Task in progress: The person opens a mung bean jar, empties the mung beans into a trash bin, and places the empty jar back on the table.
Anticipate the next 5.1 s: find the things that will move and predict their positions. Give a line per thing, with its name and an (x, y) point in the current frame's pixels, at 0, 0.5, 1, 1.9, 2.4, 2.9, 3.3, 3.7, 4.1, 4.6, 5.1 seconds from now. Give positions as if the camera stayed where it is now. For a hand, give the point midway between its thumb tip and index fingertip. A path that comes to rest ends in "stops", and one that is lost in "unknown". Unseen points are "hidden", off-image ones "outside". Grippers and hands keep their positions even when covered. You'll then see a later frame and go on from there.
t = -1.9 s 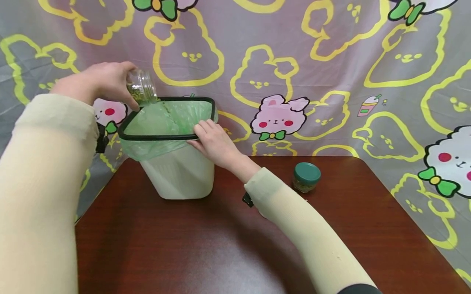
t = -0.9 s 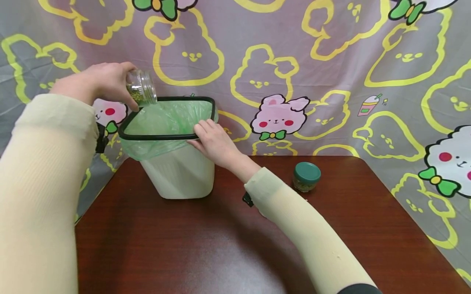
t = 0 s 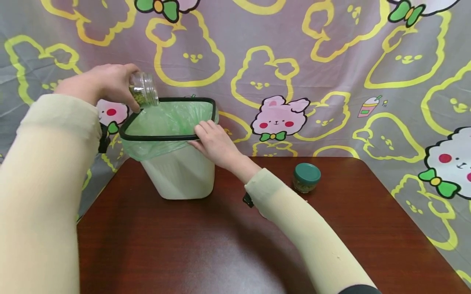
clear mung bean jar: (141, 89) (140, 88) (139, 87) (138, 85) (139, 84) (140, 83) (139, 80) (139, 84) stops
left hand: (137, 92) (137, 90) (135, 89) (134, 87) stops

